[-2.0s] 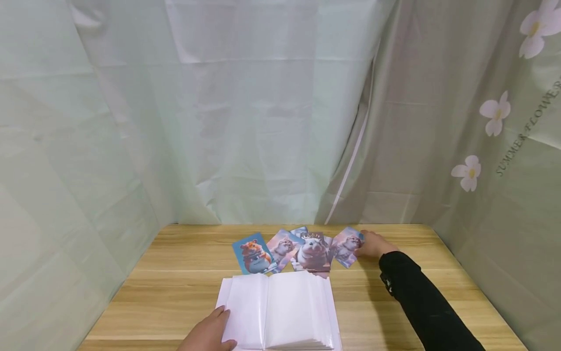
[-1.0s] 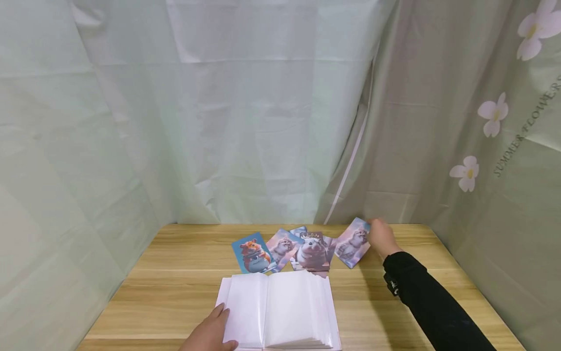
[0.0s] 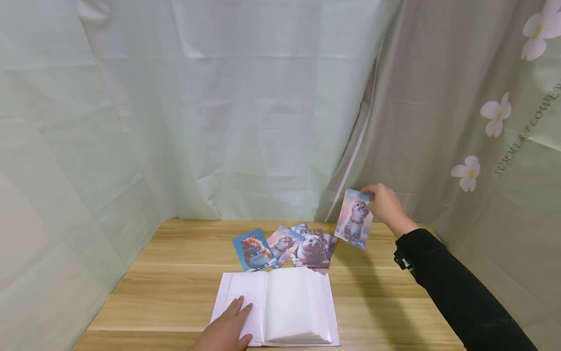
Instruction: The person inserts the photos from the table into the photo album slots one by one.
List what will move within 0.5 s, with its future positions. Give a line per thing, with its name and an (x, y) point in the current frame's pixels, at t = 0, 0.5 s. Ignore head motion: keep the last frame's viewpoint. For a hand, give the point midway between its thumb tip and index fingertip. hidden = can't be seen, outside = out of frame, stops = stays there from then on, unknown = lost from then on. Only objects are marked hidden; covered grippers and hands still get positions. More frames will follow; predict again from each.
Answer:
pink and blue kitten photo: (355, 218) (315, 210)
right hand: (359, 195) (319, 190)

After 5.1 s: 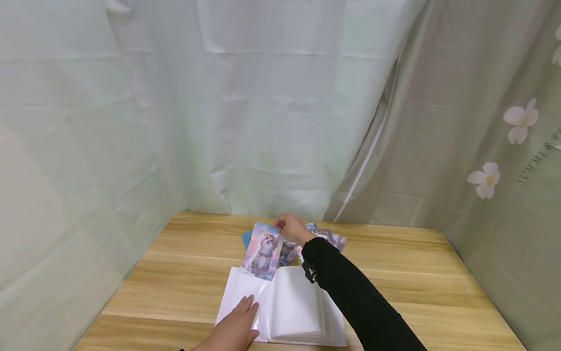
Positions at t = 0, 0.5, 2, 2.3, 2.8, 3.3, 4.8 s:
pink and blue kitten photo: (263, 252) (260, 260) (254, 291) (253, 296) stops
right hand: (267, 231) (261, 239) (253, 265) (252, 268) (251, 272) (252, 272) (306, 236)

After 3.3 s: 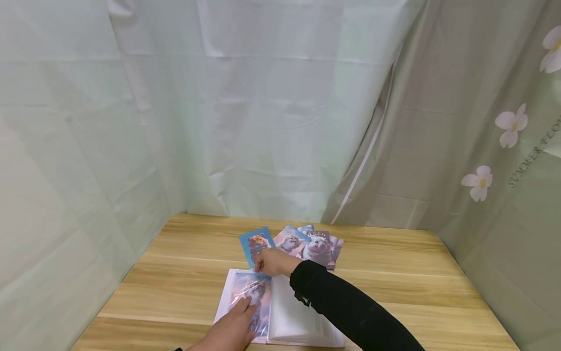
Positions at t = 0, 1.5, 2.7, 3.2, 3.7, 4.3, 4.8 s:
fluffy white animal photo: (317, 249) (317, 249) (319, 246) (320, 248) (325, 246) (333, 242) (321, 229)
left hand: (246, 323) (246, 322) (247, 323) (247, 323) (263, 314) (289, 317) (289, 318)
right hand: (250, 273) (304, 238) (308, 238) (312, 235) (319, 235) (335, 227) (327, 216)

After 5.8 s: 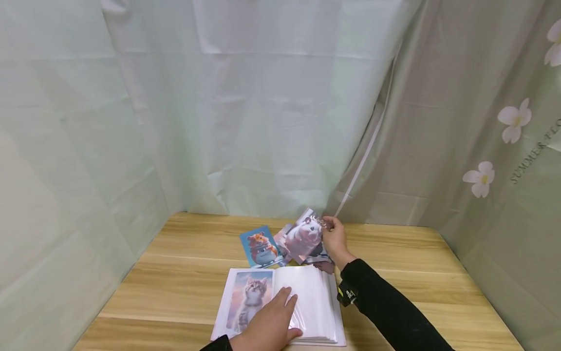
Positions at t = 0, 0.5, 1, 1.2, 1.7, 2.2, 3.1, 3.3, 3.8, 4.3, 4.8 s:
fluffy white animal photo: (303, 236) (305, 236) (303, 240) (304, 241) (304, 236) (305, 236) (302, 242) (301, 243) (298, 244) stops
right hand: (314, 224) (315, 225) (313, 229) (313, 228) (315, 227) (316, 226) (310, 228) (307, 226) (302, 224) (296, 223) (290, 223)

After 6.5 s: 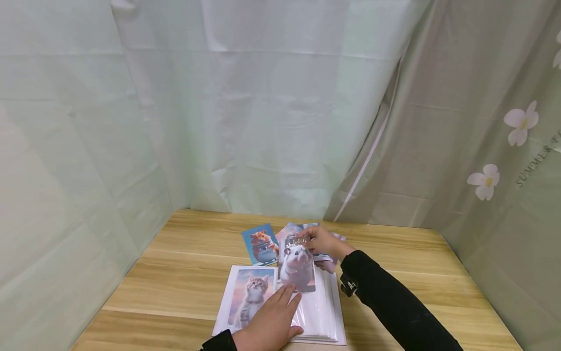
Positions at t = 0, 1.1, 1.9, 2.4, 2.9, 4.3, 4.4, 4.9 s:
fluffy white animal photo: (297, 264) (298, 277) (298, 278) (298, 283) (298, 287) (299, 296) stops
right hand: (291, 243) (291, 252) (285, 253) (284, 255) (282, 258) (281, 267) (281, 267) (285, 263)

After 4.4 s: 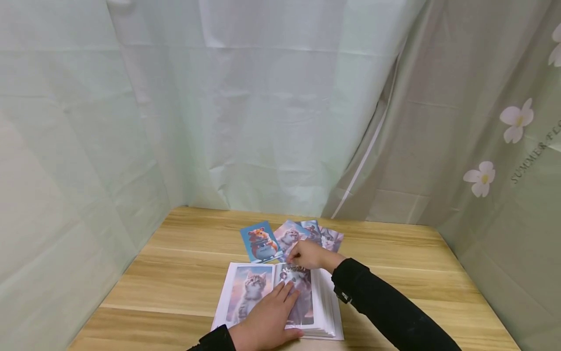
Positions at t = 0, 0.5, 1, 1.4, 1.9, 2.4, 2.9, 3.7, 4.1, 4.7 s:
fluffy white animal photo: (297, 292) (297, 292) (293, 285) (287, 271) hidden hidden hidden hidden hidden hidden
left hand: (293, 314) (293, 313) (291, 303) (282, 287) (256, 281) (233, 296) (232, 306) (234, 311) (235, 311) (240, 310)
right hand: (279, 264) (283, 260) (292, 251) (299, 244) (310, 239) (325, 230) (328, 230) (322, 241) (324, 236) (339, 226)

